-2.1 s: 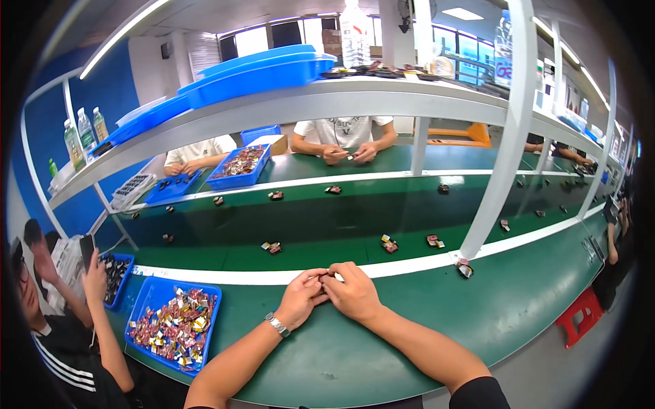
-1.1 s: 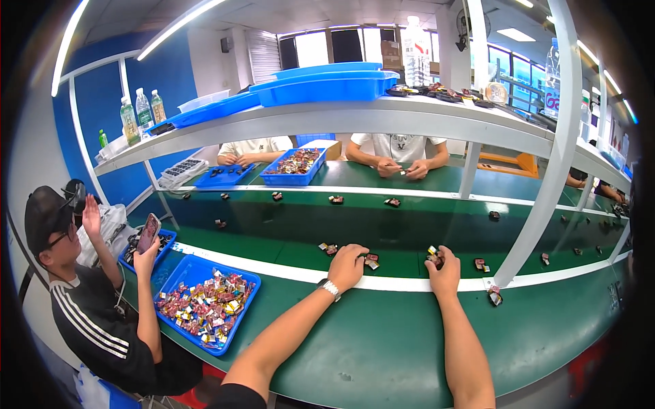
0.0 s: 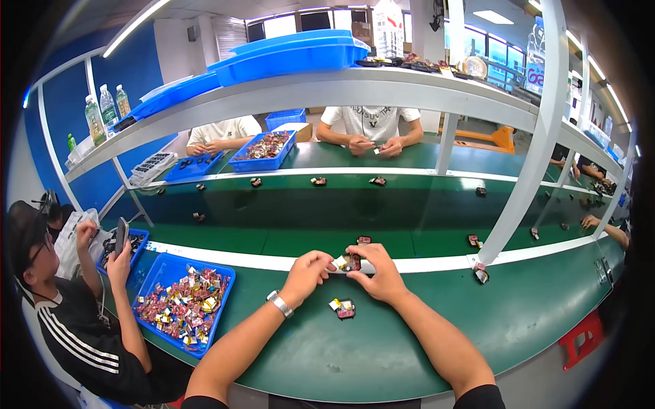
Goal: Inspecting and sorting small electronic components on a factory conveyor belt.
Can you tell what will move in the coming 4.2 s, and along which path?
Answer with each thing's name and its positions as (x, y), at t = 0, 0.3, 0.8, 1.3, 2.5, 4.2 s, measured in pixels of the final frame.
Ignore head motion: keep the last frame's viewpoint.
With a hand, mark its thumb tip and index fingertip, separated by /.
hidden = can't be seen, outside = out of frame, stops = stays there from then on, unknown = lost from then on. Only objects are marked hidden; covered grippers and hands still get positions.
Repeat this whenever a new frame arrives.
left hand: (327, 259)/(334, 261) (339, 264)/(351, 262) (340, 267)/(350, 256) (341, 270)/(349, 262) (338, 271)/(345, 261) (333, 266)/(337, 257)
right hand: (351, 275)/(352, 248) (349, 281)/(344, 251) (351, 272)/(352, 264) (354, 282)/(353, 276) (346, 278)/(344, 272) (347, 273)/(347, 266)

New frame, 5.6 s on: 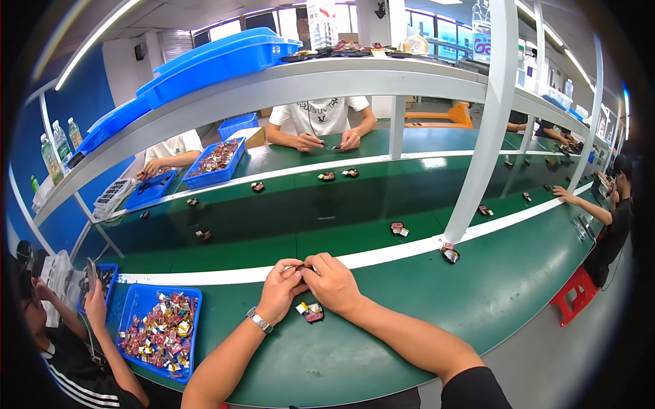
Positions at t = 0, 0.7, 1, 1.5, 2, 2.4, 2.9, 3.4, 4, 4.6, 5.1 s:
small black component with red circuit board: (302, 269) (327, 227) (365, 223) stops
small black component with red circuit board: (311, 312) (311, 312) (311, 312) (305, 276) (307, 279) (300, 278) stops
left hand: (299, 272)/(301, 264) (289, 260)/(293, 257) (297, 265)/(301, 262) (305, 278)/(313, 273) (303, 274)/(311, 267) (301, 273)/(308, 264) (300, 273)/(307, 263) (299, 274)/(306, 264) (301, 278)/(307, 264) (295, 276)/(301, 265) (296, 274)/(302, 265)
right hand: (310, 277)/(307, 270) (332, 231)/(338, 219) (316, 319)/(329, 290) (316, 280)/(303, 257) (317, 274)/(312, 262) (309, 274)/(304, 264) (313, 279)/(308, 273) (313, 279)/(312, 275) (309, 278)/(309, 274) (304, 281)/(302, 276) (304, 283)/(300, 276)

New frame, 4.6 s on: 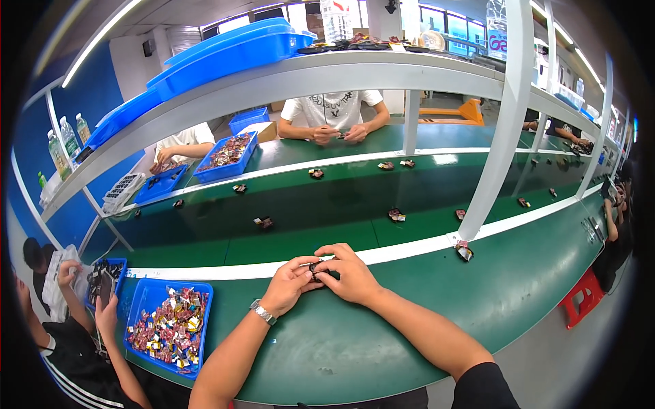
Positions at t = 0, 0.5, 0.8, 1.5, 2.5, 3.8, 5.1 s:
small black component with red circuit board: (316, 269) (318, 268) (298, 269) (318, 268) (320, 266) (320, 265) (316, 271)
right hand: (320, 276)/(318, 271) (320, 277)/(316, 270) (308, 280)/(302, 272) (319, 277)/(312, 271) (327, 271)/(322, 264) (321, 278)/(319, 263) (324, 279)/(313, 250)

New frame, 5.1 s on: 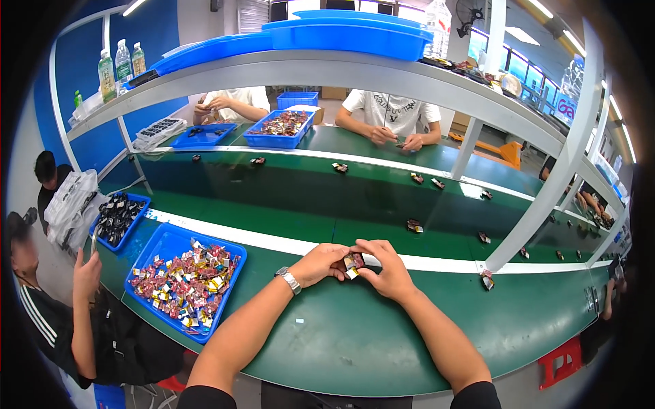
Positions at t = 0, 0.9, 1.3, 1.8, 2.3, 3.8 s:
small black component with red circuit board: (353, 263) (344, 257) (369, 261) (357, 261) stops
left hand: (347, 249)/(357, 255) (342, 257)/(347, 248) (358, 260)/(365, 250) (353, 260)/(359, 250) (349, 258)/(355, 249) (348, 261)/(352, 251)
right hand: (360, 272)/(359, 241) (351, 263)/(351, 251) (366, 262)/(365, 254) (363, 263)/(362, 255) (362, 263)/(360, 255) (356, 267)/(353, 263)

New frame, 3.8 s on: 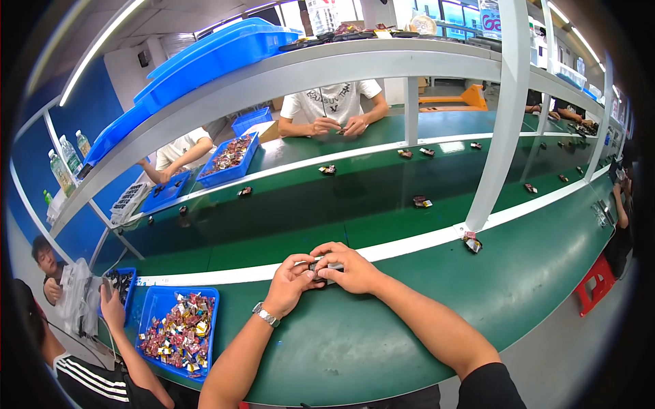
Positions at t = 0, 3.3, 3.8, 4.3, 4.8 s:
left hand: (311, 271)/(314, 260) (387, 248)/(391, 238) (313, 269)/(317, 258) (312, 267)/(317, 257) (316, 263)/(323, 255)
right hand: (321, 275)/(317, 271) (370, 247)/(374, 239) (322, 273)/(319, 268) stops

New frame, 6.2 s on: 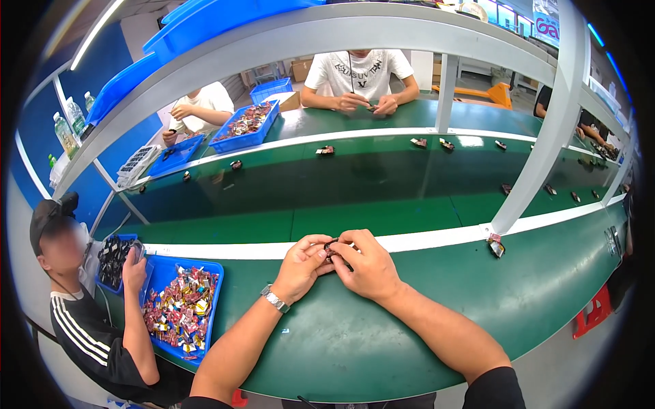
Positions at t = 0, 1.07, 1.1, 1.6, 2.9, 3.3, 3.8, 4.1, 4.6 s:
small black component with red circuit board: (332, 251) hidden hidden hidden (397, 203) stops
small black component with red circuit board: (495, 246) (495, 246) (495, 246) (495, 246) (495, 246) (500, 241) (355, 264) (336, 260) (335, 256)
left hand: (324, 250)/(328, 239) (304, 243)/(309, 235) (307, 242)/(311, 235) (302, 250)/(306, 243) (326, 248)/(330, 238) (337, 254)/(341, 244) (328, 247)/(344, 249) (324, 246)/(341, 247) (318, 245)/(339, 246)
right hand: (339, 255)/(335, 248) (312, 258)/(312, 248) (312, 258)/(312, 246) (306, 270)/(300, 261) (398, 243)/(405, 226) (488, 247)/(505, 233) (358, 279)/(354, 240) (337, 273)/(335, 238) (334, 272)/(342, 253)

